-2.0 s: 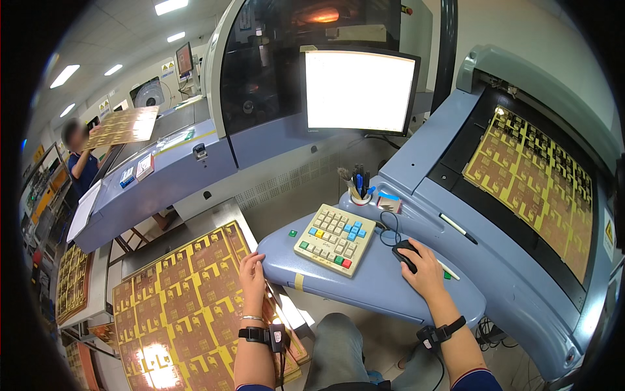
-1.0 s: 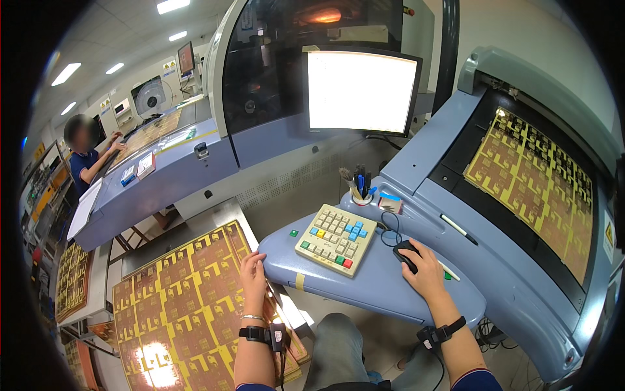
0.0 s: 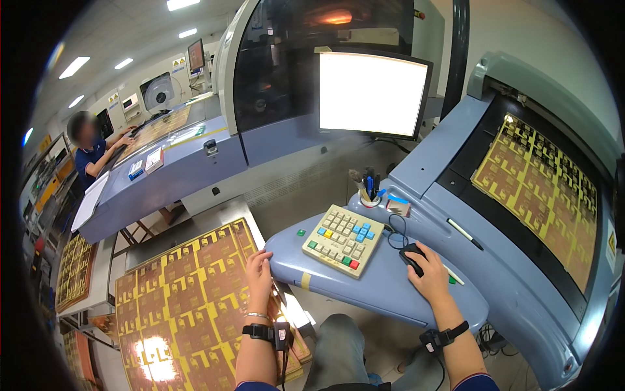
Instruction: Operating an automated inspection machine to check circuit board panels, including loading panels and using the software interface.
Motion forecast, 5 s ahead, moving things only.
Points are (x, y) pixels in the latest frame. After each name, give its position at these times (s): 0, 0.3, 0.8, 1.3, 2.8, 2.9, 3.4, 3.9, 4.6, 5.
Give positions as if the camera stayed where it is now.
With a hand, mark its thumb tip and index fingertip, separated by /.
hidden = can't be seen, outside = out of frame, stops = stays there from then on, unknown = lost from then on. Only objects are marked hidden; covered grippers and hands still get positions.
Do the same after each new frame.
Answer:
black computer mouse: (413, 259) (411, 259) (412, 260) (413, 260) (423, 260) (425, 260) (433, 257) (432, 256) (422, 259) (423, 259)
left hand: (265, 260)/(270, 254) (266, 261)/(270, 254) (267, 259)/(271, 253) (230, 298)/(232, 280) (130, 367)/(131, 353) (126, 362)/(128, 346) (130, 356)/(135, 339) (126, 336)/(139, 321) (139, 357)/(149, 347) (155, 383)/(172, 385)
right hand: (410, 269)/(409, 255) (410, 269)/(409, 254) (410, 269)/(410, 253) (412, 270)/(412, 254) (420, 269)/(424, 249) (421, 269)/(426, 250) (433, 266)/(435, 246) (433, 264)/(434, 245) (420, 269)/(424, 249) (420, 268)/(426, 249)

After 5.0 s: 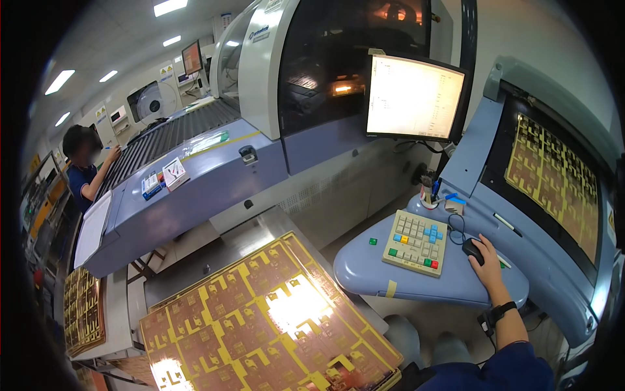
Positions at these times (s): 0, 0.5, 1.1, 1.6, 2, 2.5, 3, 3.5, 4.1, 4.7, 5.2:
left hand: outside outside outside outside outside/(369, 378) (332, 291)/(335, 287) (318, 290)/(322, 287) stops

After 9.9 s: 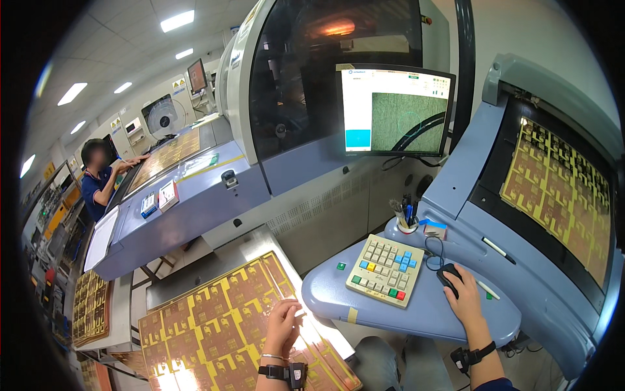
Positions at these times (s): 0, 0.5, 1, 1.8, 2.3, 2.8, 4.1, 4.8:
left hand: (293, 308)/(298, 306) (293, 308)/(298, 306) (293, 307)/(298, 305) (293, 306)/(298, 304) (307, 285)/(308, 273) (327, 275)/(329, 266) stops

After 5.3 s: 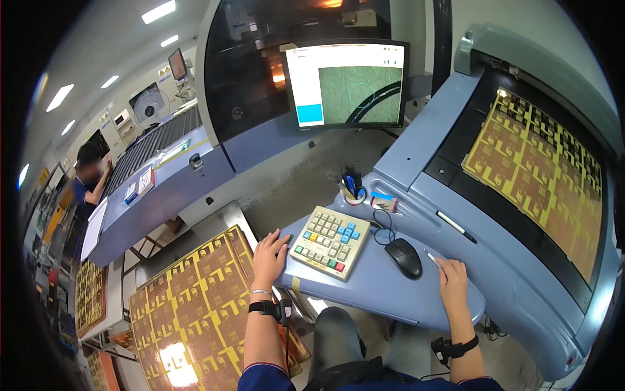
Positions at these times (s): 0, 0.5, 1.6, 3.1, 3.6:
white pen-style craft knife: (436, 262) (443, 255) (447, 265) (454, 272) (458, 275)

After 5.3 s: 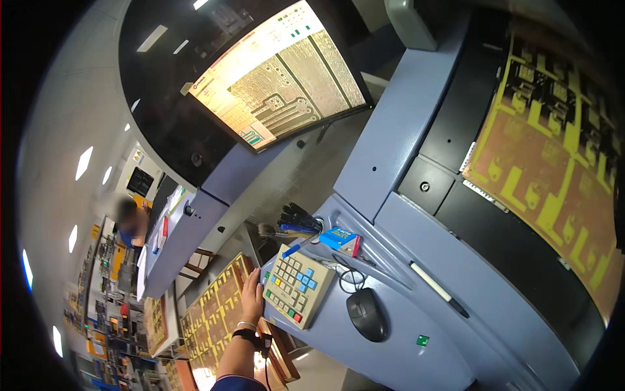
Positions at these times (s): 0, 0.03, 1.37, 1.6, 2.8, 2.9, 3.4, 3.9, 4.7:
left hand: (260, 285)/(258, 270) (260, 284)/(258, 270) (387, 332)/(421, 320) (531, 300)/(556, 284) (550, 222)/(563, 205) (557, 223)/(571, 206) unknown

